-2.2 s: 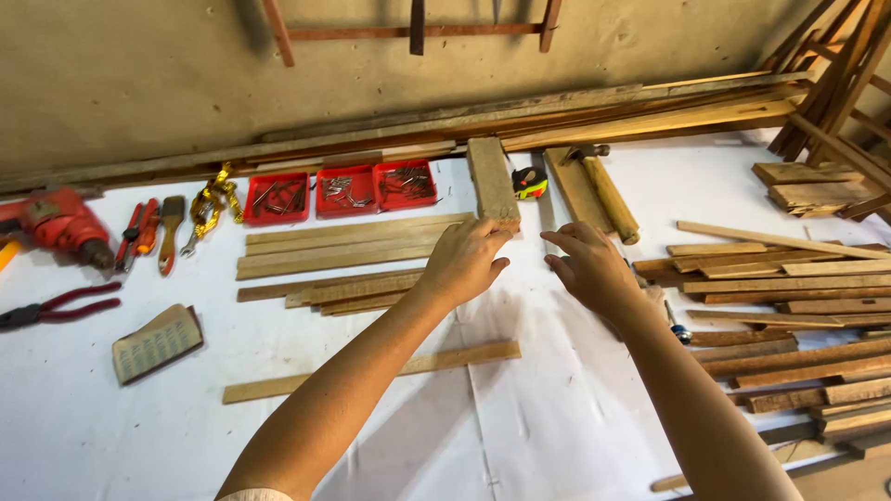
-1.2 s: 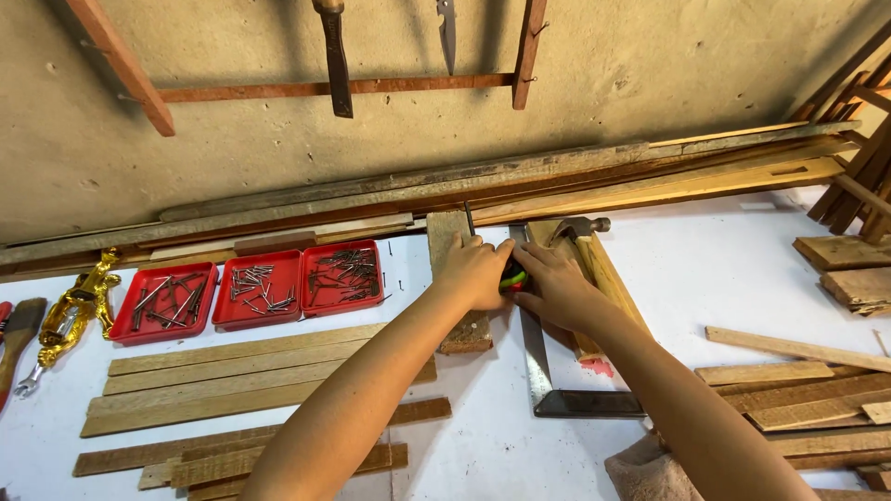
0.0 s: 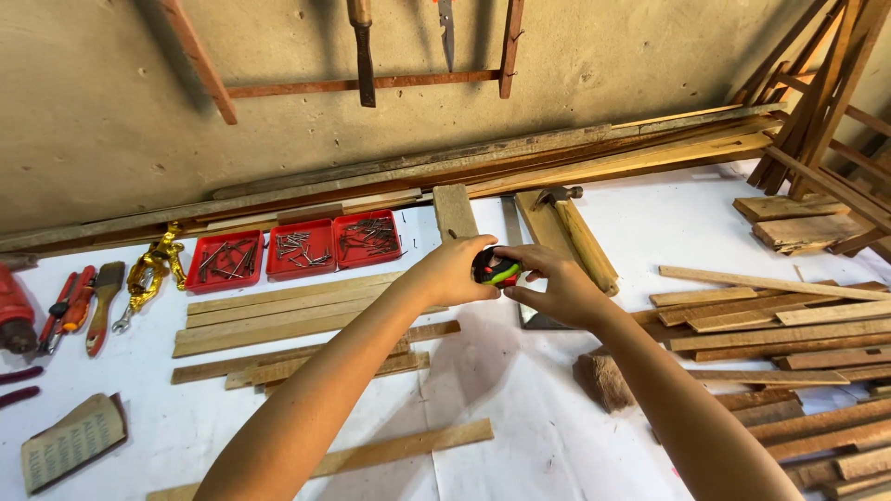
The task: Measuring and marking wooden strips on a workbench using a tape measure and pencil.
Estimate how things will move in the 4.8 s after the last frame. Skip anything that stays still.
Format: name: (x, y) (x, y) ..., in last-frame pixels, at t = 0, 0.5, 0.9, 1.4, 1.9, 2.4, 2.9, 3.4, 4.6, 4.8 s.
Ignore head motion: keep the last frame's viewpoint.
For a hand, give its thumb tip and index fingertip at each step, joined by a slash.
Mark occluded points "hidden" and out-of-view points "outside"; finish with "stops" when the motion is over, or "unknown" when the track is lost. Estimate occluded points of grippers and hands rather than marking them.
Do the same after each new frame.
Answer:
green and black tape measure: (497, 269) (428, 374) (367, 417) (332, 427) (326, 448) (327, 447) (299, 444) (285, 435) (196, 475) (191, 481)
left hand: (495, 299)/(496, 248) (438, 390)/(427, 335) (345, 391)/(383, 400) (299, 413)/(342, 406) (309, 442)/(312, 414) (296, 429)/(302, 420) (278, 435)/(277, 427) (279, 445)/(281, 429) outside/(148, 479) outside/(143, 486)
right hand: (507, 294)/(495, 249) (450, 389)/(442, 336) (397, 409)/(398, 372) (371, 393)/(360, 388) (358, 389)/(347, 385) (343, 406)/(335, 398) (328, 412)/(329, 392) (308, 449)/(315, 387) (239, 486)/(227, 431) (238, 489)/(224, 437)

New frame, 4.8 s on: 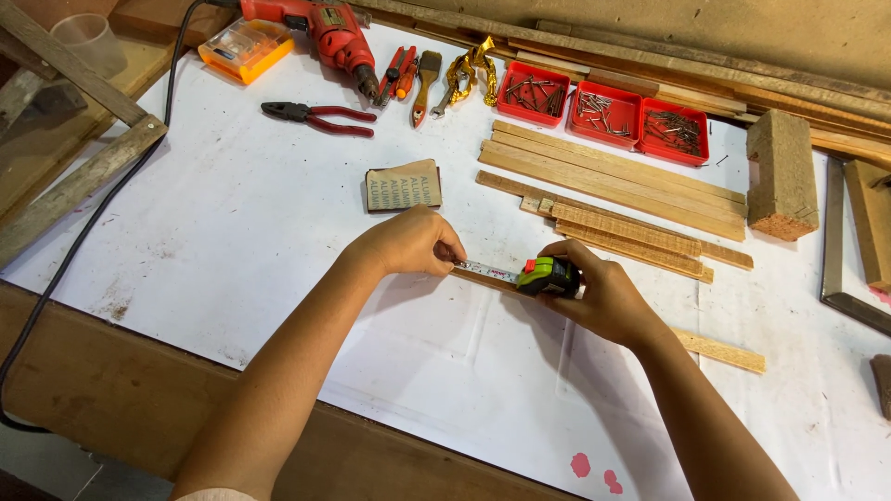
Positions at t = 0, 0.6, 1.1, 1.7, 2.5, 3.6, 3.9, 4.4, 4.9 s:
green and black tape measure: (547, 277) (539, 280) (590, 301) (658, 328) (723, 345) (788, 361) (815, 375) stops
left hand: (447, 272)/(463, 260) (497, 283)/(504, 279) (502, 296)/(497, 291) (530, 311)/(526, 290) (603, 324)/(594, 322) (681, 341)/(673, 338) (691, 344)/(726, 342) stops
right hand: (543, 302)/(544, 257) (537, 305)/(535, 268) (580, 326)/(581, 288) (647, 350)/(651, 314) (712, 369)/(715, 329) (778, 381)/(783, 344) (803, 394)/(805, 360) (812, 402)/(800, 363) (800, 389)/(790, 371)

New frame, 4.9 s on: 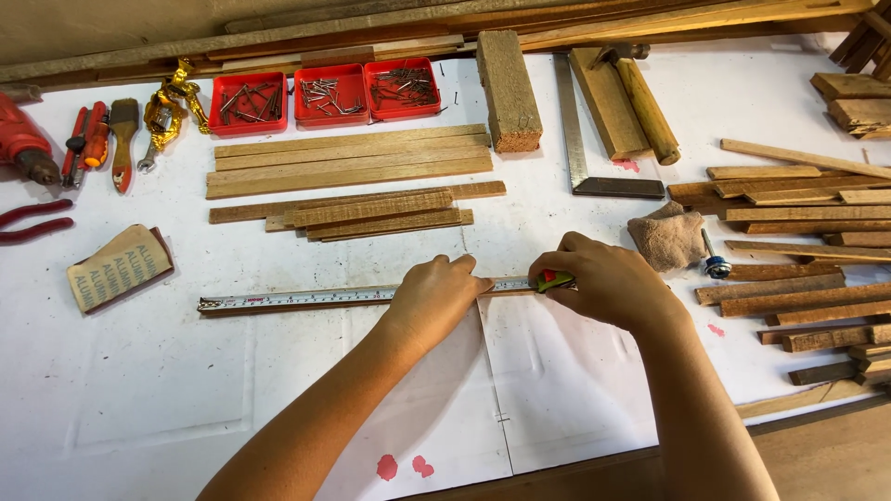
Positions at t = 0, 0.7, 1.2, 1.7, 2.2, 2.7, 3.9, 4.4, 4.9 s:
green and black tape measure: (554, 280) (550, 280) (542, 283) (512, 283) (489, 285) (497, 282) (388, 274) (286, 266) (264, 276)
left hand: (465, 293)/(491, 283) (456, 288)/(464, 291) (453, 290)/(462, 295) (454, 293)/(463, 291) (457, 294)/(463, 298) (476, 299)/(469, 294) (368, 286)/(355, 282) (271, 272)/(265, 260) (248, 294)/(243, 276)
right hand: (544, 293)/(537, 279) (538, 294)/(534, 287) (531, 298)/(525, 291) (503, 301)/(500, 273) (482, 300)/(482, 276) (489, 298)/(486, 271) (385, 299)/(384, 260) (280, 290)/(270, 253) (248, 304)/(244, 267)

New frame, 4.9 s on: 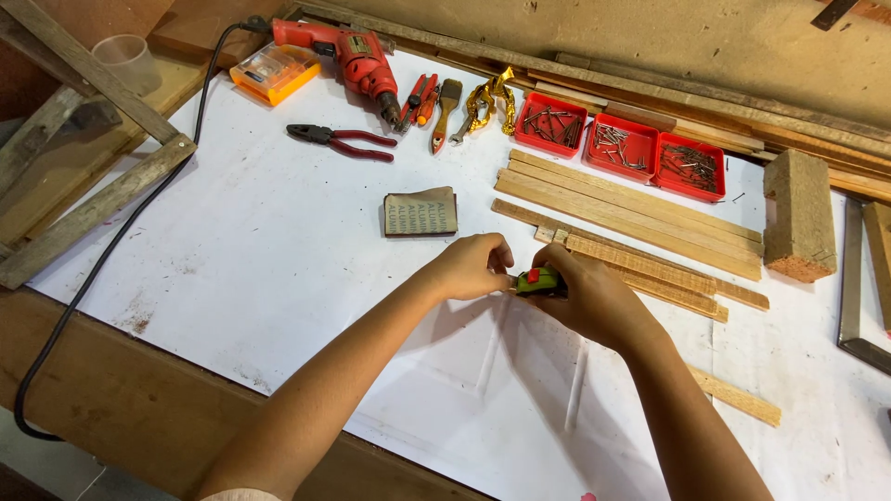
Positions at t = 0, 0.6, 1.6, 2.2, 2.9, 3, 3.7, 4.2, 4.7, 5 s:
green and black tape measure: (539, 281) (548, 290) (571, 315) (585, 326) (580, 326) (578, 326) (581, 328) (583, 328) (583, 323) (572, 309)
left hand: (507, 286)/(504, 267) (484, 284)/(484, 280) (502, 306)/(515, 307) (515, 306)/(535, 309) (524, 317)/(549, 325) (525, 318)/(551, 324) (526, 332)/(541, 327) (524, 334)/(542, 325) (524, 315)/(523, 314) (534, 319)/(537, 302)
right hand: (529, 301)/(540, 269) (539, 310)/(542, 279) (565, 331)/(552, 303) (586, 335)/(575, 328) (579, 335)/(574, 327) (580, 333)/(571, 326) (579, 339)/(574, 331) (581, 341)/(586, 320) (579, 341)/(583, 317) (572, 328)/(573, 301)

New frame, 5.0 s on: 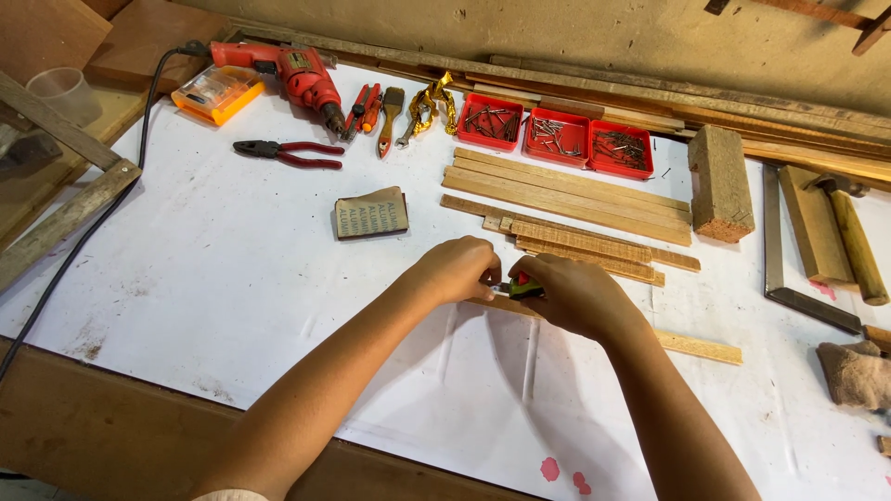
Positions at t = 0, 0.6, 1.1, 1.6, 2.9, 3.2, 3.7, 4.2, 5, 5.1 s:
green and black tape measure: (523, 287) (523, 258) (540, 267) stops
red pencil: hidden hidden hidden hidden hidden hidden (765, 239) (789, 240) (714, 280) (691, 295)
left hand: (487, 299)/(489, 283) (499, 276)/(502, 250) (551, 294)/(556, 248) (695, 307)/(706, 281) (722, 240)/(723, 236) (738, 248)/(737, 247) (742, 233)/(752, 237) (773, 239)/(784, 230) (707, 290)/(703, 278) (681, 299)/(681, 287)
right hand: (519, 301)/(518, 277) (514, 277)/(518, 241) (564, 293)/(572, 246) (740, 314)/(756, 290) (740, 250)/(758, 237) (748, 251)/(770, 231) (773, 250)/(790, 232) (801, 250)/(804, 240) (728, 289)/(715, 284) (704, 300)/(693, 296)

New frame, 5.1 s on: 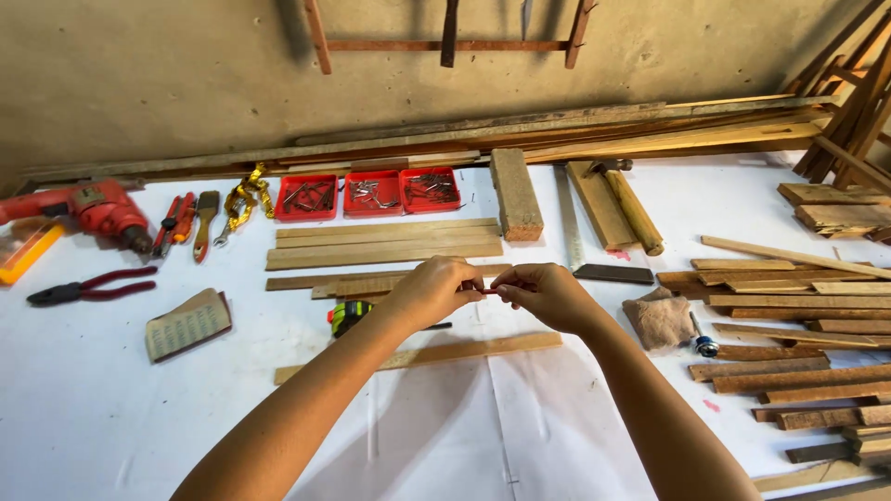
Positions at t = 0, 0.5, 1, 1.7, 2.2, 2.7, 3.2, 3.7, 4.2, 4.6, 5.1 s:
green and black tape measure: (351, 317) (351, 317) (351, 317) (347, 298) (354, 296) (352, 313) (362, 330) (364, 337) (376, 336) (387, 337) (388, 339)
red pencil: (489, 291) (411, 363) (393, 378) stops
left hand: (479, 298)/(479, 287) (394, 373)/(399, 364) (368, 361)/(368, 355) (323, 323)/(322, 303) (335, 312)/(339, 302) (305, 331)/(308, 327) (284, 354)/(286, 354) (284, 360)/(290, 360) (288, 358)/(300, 352) (315, 365)/(349, 359) (329, 370)/(343, 360)
right hand: (501, 291)/(497, 291) (430, 364)/(430, 359) (399, 347)/(403, 338) (358, 318)/(344, 290) (355, 318)/(343, 287) (353, 338)/(341, 301) (368, 351)/(353, 316) (371, 360)/(356, 330) (384, 355)/(368, 321) (398, 356)/(381, 327) (396, 359)/(381, 331)

